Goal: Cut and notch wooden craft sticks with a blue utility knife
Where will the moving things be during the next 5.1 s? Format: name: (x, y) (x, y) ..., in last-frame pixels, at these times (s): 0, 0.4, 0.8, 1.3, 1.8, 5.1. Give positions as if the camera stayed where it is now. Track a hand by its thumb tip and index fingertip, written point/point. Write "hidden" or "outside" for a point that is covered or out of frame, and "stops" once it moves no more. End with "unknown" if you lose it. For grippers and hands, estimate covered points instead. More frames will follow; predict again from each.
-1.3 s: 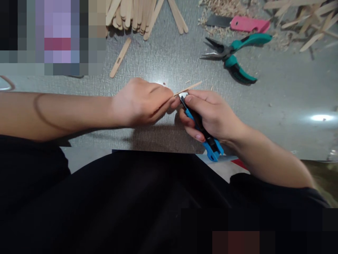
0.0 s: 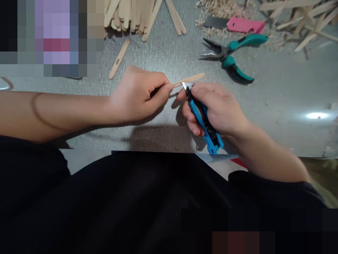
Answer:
blue and black utility knife: (203, 121) (202, 124) (202, 120) (204, 119) (205, 112) (219, 100)
notched wooden craft stick: (185, 81) (184, 84) (189, 84) (193, 81) (192, 76) (204, 76)
left hand: (171, 86)/(161, 101) (175, 92)/(163, 105) (181, 88)/(166, 108) (186, 96)/(172, 111) (187, 94)/(173, 106) unknown
right hand: (183, 84)/(181, 98) (181, 87)/(177, 100) (180, 85)/(176, 103) (183, 86)/(181, 106) (181, 80)/(188, 101) (211, 55)/(215, 77)

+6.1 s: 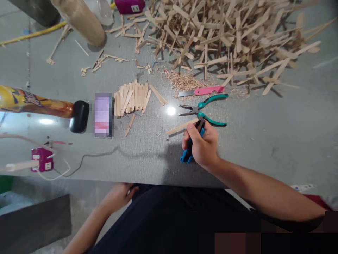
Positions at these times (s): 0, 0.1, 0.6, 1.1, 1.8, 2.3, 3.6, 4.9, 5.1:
blue and black utility knife: (192, 143) (192, 144) (181, 141) (185, 142) (195, 154) (201, 163) (191, 152) (197, 149) (199, 135)
notched wooden craft stick: (183, 127) (184, 127) (170, 127) (168, 133) (173, 143) (179, 145) (165, 136) (169, 152) (169, 152)
slotted wooden craft stick: (130, 125) (130, 125) (135, 124) (143, 134) (166, 149) (165, 149) (159, 137) (150, 136) (151, 137)
right hand: (187, 121)/(191, 132) (187, 121)/(192, 131) (170, 121)/(180, 128) (169, 128)/(180, 134) (179, 146)/(179, 142) (174, 158)/(185, 151) (169, 146)/(174, 145) (179, 140)/(181, 135) (183, 133)/(185, 125)

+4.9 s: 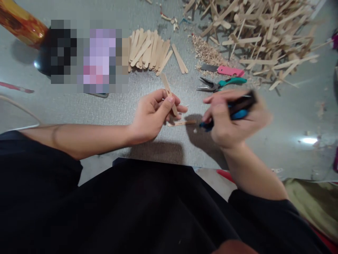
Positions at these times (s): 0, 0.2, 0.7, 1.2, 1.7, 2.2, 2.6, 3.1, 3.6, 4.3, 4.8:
blue and black utility knife: (232, 111) (230, 101) (199, 109) (201, 109) (200, 109) (203, 104) (200, 108) (207, 106) (201, 111) (207, 101) (202, 106)
slotted wooden craft stick: (170, 95) (170, 97) (180, 104) (183, 107) (179, 104) (179, 106) (179, 103) (178, 103) (183, 100) (183, 104) (183, 104)
left hand: (182, 93)/(178, 107) (187, 99)/(176, 106) (183, 114)/(179, 122) (184, 117)/(174, 132) (191, 112)/(176, 123) (186, 113)/(176, 127) (188, 111)/(178, 123) (180, 106)/(179, 117) (182, 110)/(179, 121) (181, 113)/(172, 126) (180, 111)/(174, 125)
right hand: (215, 97)/(208, 100) (210, 99)/(212, 92) (191, 110)/(199, 111) (199, 99)/(209, 106) (190, 107)/(203, 112) (195, 104)/(202, 109) (191, 110)/(201, 113) (199, 102)/(208, 109) (195, 115)/(201, 115) (203, 105)/(203, 106) (198, 107)/(200, 109)

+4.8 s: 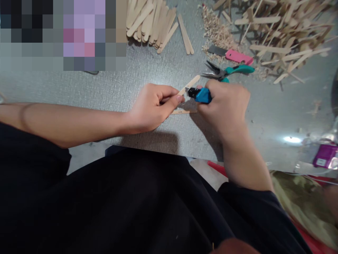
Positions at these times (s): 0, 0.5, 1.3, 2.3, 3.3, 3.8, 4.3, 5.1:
blue and black utility knife: (204, 95) (210, 91) (199, 114) (241, 75) (224, 88) (255, 78) (272, 97) (227, 113)
notched wooden craft stick: (184, 111) (184, 111) (181, 116) (206, 72) (187, 92) (201, 76) (222, 76) (191, 91)
slotted wooden craft stick: (186, 89) (185, 87) (180, 71) (187, 86) (191, 91) (191, 87) (187, 79) (196, 93)
left hand: (182, 97)/(173, 112) (183, 96)/(181, 108) (180, 83)/(177, 94) (189, 96)/(183, 105) (190, 100)/(185, 108) (190, 96)/(182, 105) (184, 88)/(177, 99) (183, 98)/(186, 100)
right hand: (200, 95)/(202, 99) (203, 92)/(206, 95) (197, 120)/(197, 118) (204, 85)/(209, 93) (185, 104)/(194, 100) (209, 86)/(214, 89) (166, 107)/(179, 77) (193, 104)/(199, 107)

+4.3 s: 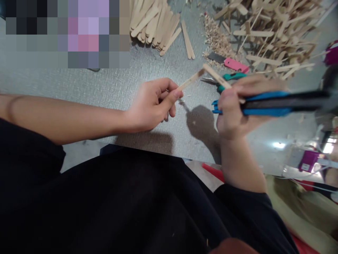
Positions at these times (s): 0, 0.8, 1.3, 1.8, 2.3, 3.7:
blue and black utility knife: (267, 104) (225, 117) (212, 116) (214, 109) (216, 104) (206, 102)
notched wooden craft stick: (222, 82) (193, 94) (189, 90) (186, 96) (189, 93) (180, 95)
slotted wooden craft stick: (188, 83) (196, 96) (194, 95) (193, 97) (191, 92) (183, 95)
left hand: (185, 91)/(178, 101) (184, 101)/(186, 102) (193, 99)/(183, 102) (194, 105)/(182, 102) (195, 99)/(184, 100) (186, 103)/(178, 101)
right hand: (166, 108)/(180, 80) (194, 106)/(199, 110) (188, 106)/(193, 108) (189, 106)/(194, 105) (186, 105)/(196, 104) (187, 102)/(189, 105)

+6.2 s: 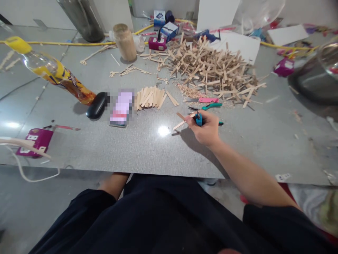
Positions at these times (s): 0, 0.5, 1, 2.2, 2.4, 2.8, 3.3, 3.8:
blue and black utility knife: (199, 119) (201, 119) (198, 124) (196, 142) (197, 139) (194, 130) (196, 129) (194, 127)
notched wooden craft stick: (185, 119) (186, 119) (181, 126) (177, 144) (178, 143) (176, 139) (175, 132) (174, 129)
slotted wooden craft stick: (184, 122) (186, 122) (181, 130) (182, 144) (183, 142) (181, 136) (176, 131) (174, 129)
right hand: (186, 119)/(190, 123) (188, 118)/(191, 123) (179, 123)/(187, 129) (179, 146)/(182, 144) (180, 145)/(183, 143) (176, 138)/(184, 139) (179, 131)/(187, 137) (176, 129)/(185, 136)

